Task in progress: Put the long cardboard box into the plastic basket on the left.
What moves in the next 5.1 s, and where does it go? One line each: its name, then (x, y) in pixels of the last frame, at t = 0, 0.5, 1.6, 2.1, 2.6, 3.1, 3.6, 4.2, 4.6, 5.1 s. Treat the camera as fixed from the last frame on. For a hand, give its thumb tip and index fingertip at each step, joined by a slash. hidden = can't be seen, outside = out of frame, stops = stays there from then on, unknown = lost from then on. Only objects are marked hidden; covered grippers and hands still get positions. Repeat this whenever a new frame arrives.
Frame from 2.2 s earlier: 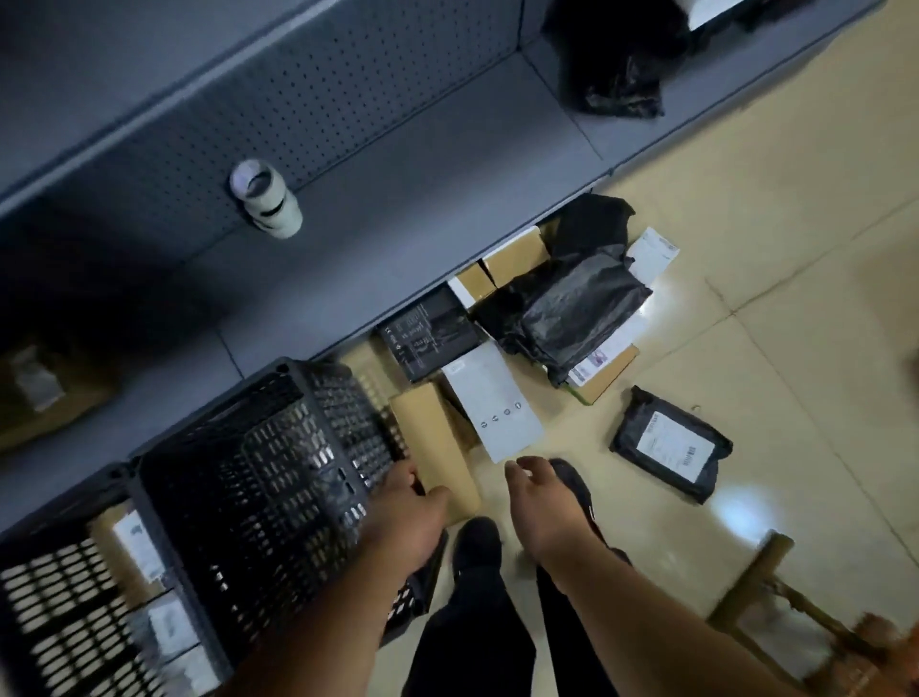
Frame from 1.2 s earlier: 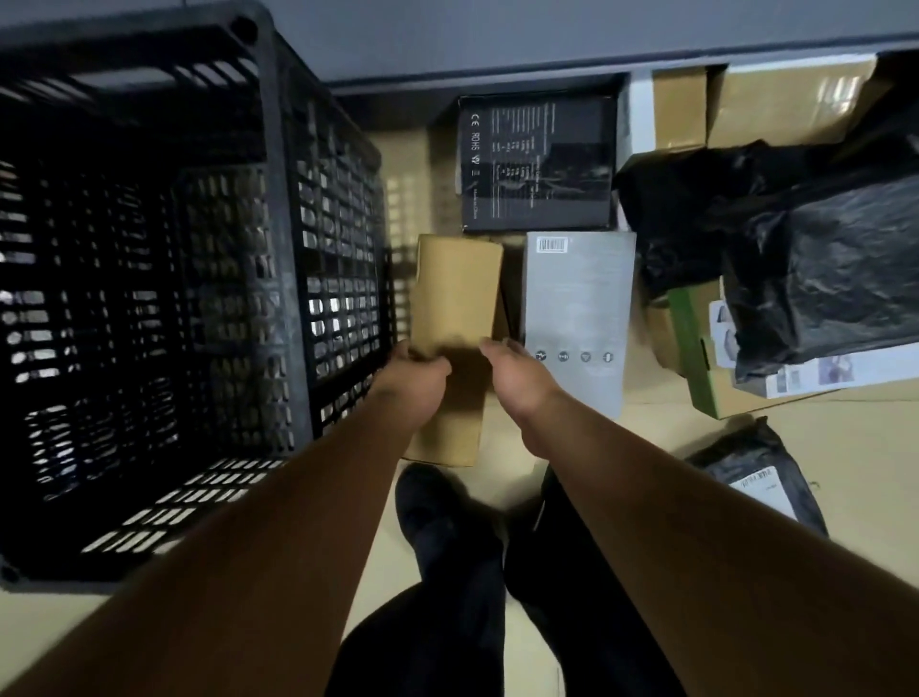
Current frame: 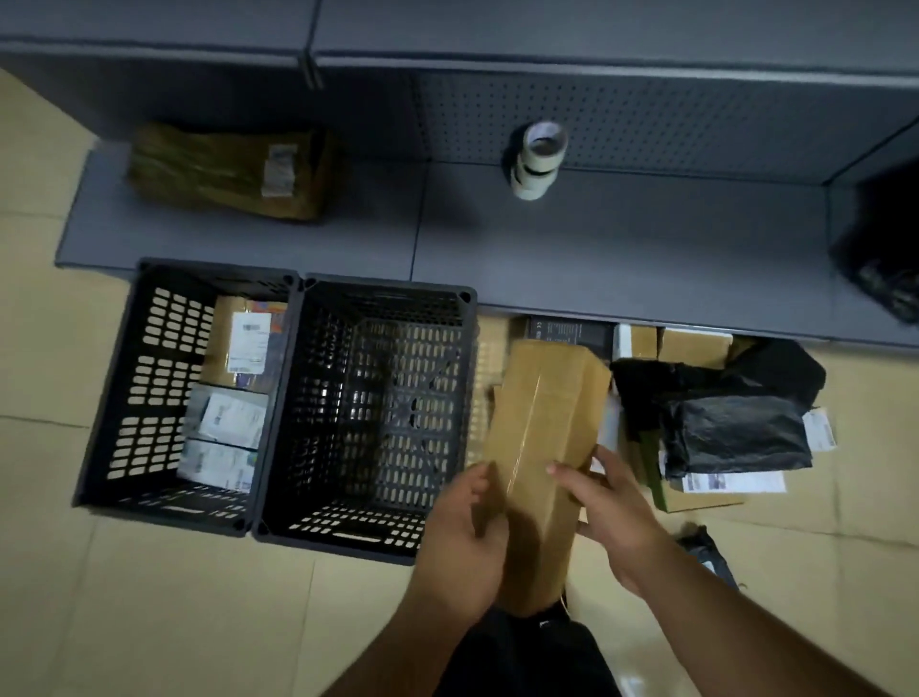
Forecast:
long brown cardboard box: (543, 471) (412, 534) outside outside outside (74, 414) (195, 366) (201, 353) (201, 349) (213, 338)
left hand: (503, 508)/(506, 465) (360, 589)/(368, 554) outside outside outside outside/(4, 426) (148, 393)/(157, 374) (168, 391)/(174, 367) (171, 397)/(170, 369) (35, 429)/(59, 397)
right hand: (547, 464)/(570, 441) (444, 489)/(422, 500) outside outside outside (59, 418)/(52, 424) (169, 372)/(184, 376) (175, 363)/(196, 360) (175, 359)/(208, 357) (104, 400)/(132, 401)

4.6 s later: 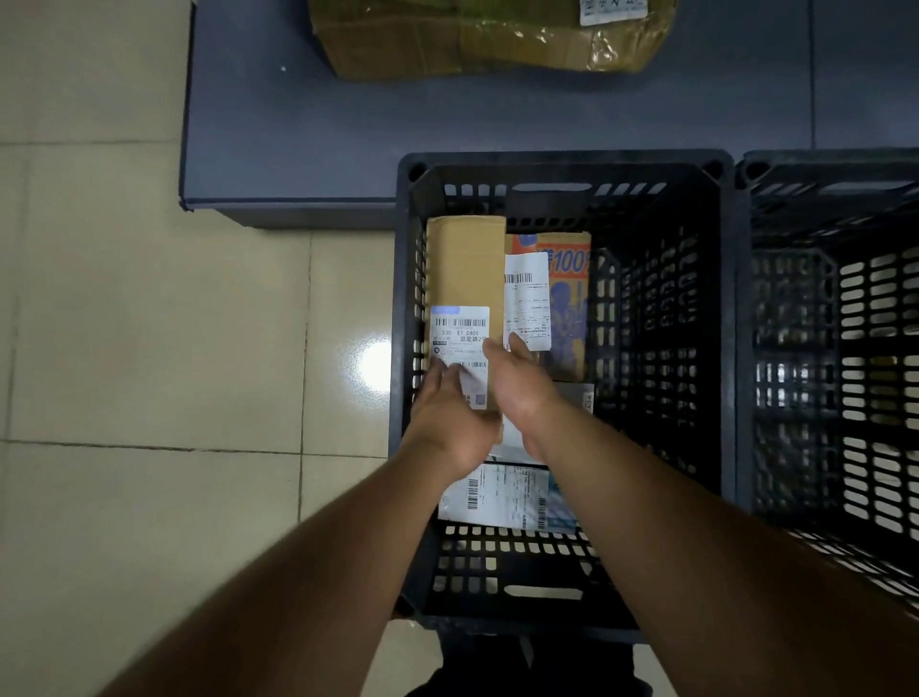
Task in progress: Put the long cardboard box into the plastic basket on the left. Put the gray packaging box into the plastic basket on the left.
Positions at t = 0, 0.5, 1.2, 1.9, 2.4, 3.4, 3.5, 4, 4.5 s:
left hand: (499, 406)/(454, 357) (496, 545)/(507, 456) unknown
right hand: (492, 339)/(510, 331) (614, 453)/(589, 438) unknown

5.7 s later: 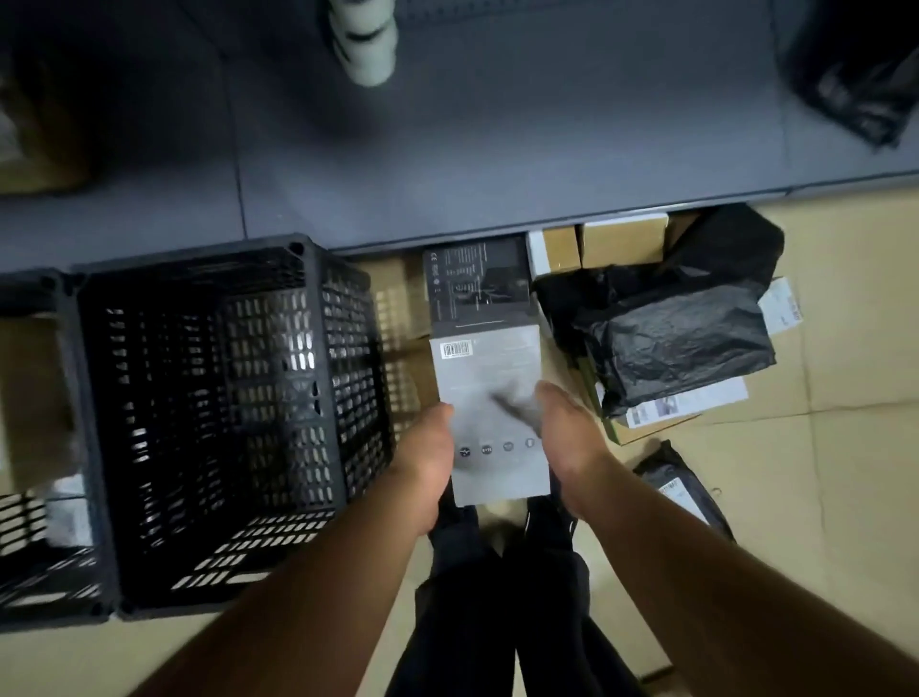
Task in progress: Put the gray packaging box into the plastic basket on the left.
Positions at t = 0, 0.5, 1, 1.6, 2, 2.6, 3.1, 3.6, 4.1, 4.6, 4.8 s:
gray packaging box: (491, 414) (485, 388) (356, 648) outside outside outside outside outside outside outside (19, 394)
left hand: (449, 408)/(475, 420) (328, 456)/(383, 441) outside unknown
right hand: (540, 388)/(525, 394) (645, 417)/(585, 417) (597, 617)/(472, 682) unknown

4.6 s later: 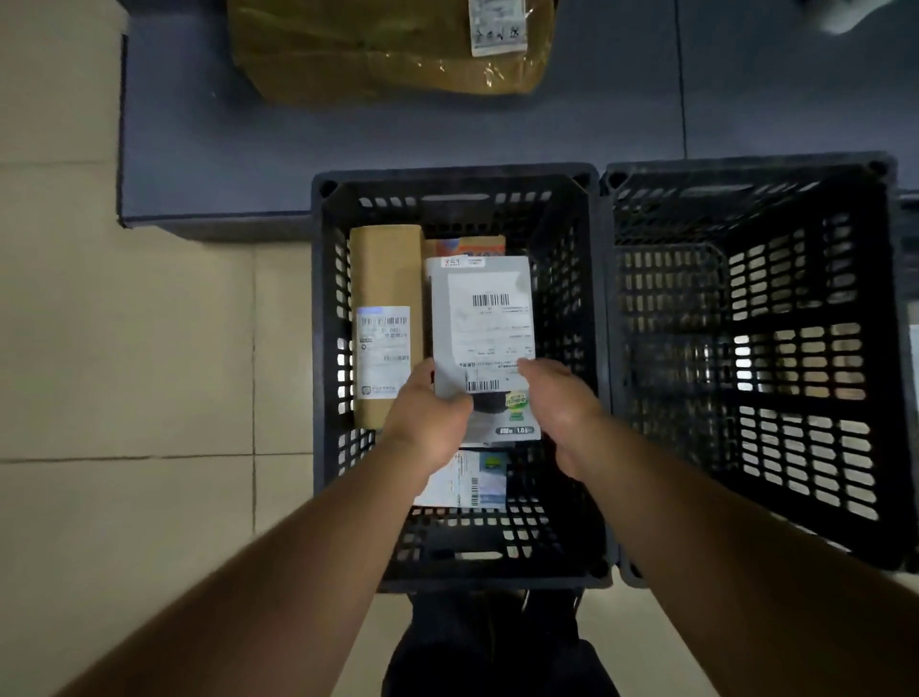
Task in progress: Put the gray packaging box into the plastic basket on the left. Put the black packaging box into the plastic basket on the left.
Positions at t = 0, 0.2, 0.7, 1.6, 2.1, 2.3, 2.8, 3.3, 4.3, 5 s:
gray packaging box: (484, 348) (480, 309) (466, 291) stops
left hand: (458, 392)/(451, 364) (463, 361)/(459, 342) (479, 389)/(461, 341) (467, 599)/(425, 454) unknown
right hand: (525, 360)/(519, 369) (511, 329)/(514, 330) (496, 315)/(506, 308) (611, 497)/(594, 407) unknown

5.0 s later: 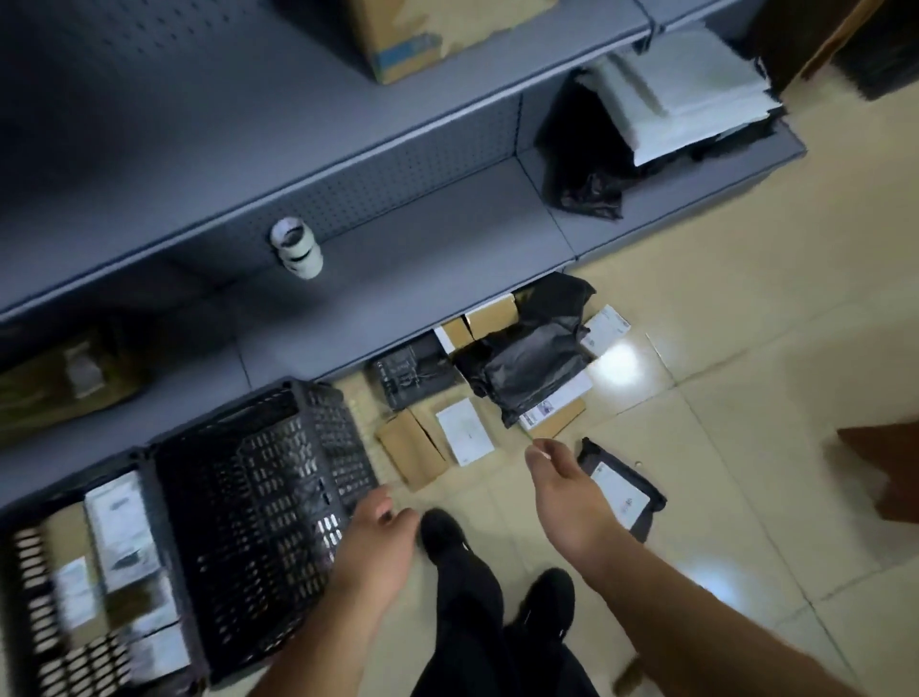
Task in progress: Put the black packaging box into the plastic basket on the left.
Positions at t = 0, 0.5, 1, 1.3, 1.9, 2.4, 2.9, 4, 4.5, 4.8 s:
black packaging box: (416, 371) (416, 371) (416, 371) (412, 369) (404, 395) (395, 416) (368, 415) outside outside outside
left hand: (408, 508)/(390, 484) (366, 443)/(349, 432) (388, 408)/(382, 403) (394, 387)/(383, 384) (388, 405)/(380, 402) (346, 434)/(343, 426) (262, 457)/(286, 447) outside outside outside
right hand: (539, 438)/(535, 431) (426, 388)/(434, 394) (425, 373)/(434, 377) (426, 363)/(438, 367) (423, 380)/(443, 370) (422, 379)/(434, 386) (407, 359)/(409, 373) outside outside outside

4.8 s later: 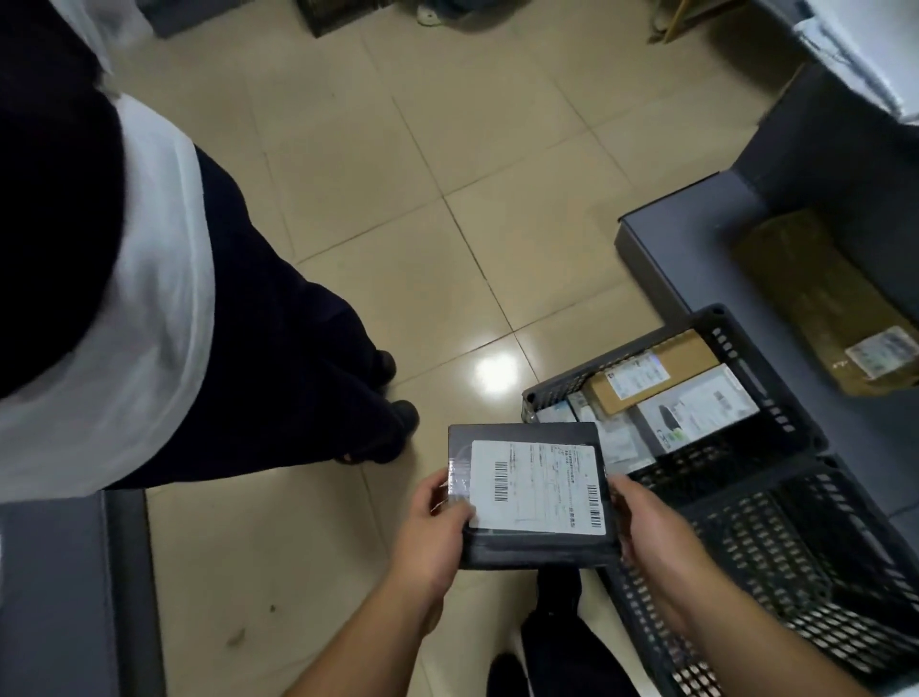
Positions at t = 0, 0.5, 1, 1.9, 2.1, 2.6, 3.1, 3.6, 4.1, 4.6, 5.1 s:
gray packaging box: (696, 408) (696, 408) (696, 408) (696, 408) (696, 408) (696, 408) (696, 408) (696, 408) (696, 408) (702, 408) (715, 405)
black packaging box: (531, 494) (581, 415) (620, 412) (603, 432) (606, 431) (618, 449) (612, 449) (596, 429) (598, 427) (608, 430) (608, 430)
left hand: (469, 513)/(464, 470) (526, 417)/(530, 392) (587, 395)/(590, 384) (576, 420)/(581, 406) (586, 417)/(587, 399) (587, 426)/(595, 415) (579, 426)/(592, 412) (556, 412)/(572, 388) (561, 426)/(575, 409) (592, 426)/(616, 400) (607, 424)/(622, 408)
right hand: (615, 471)/(590, 479) (650, 421)/(629, 440) (654, 451)/(641, 455) (620, 453)/(613, 470) (618, 456)/(613, 472) (624, 493)/(636, 489) (623, 464)/(631, 484) (606, 444)/(618, 466) (604, 444)/(623, 460) (678, 431)/(685, 435) (690, 444)/(691, 448)

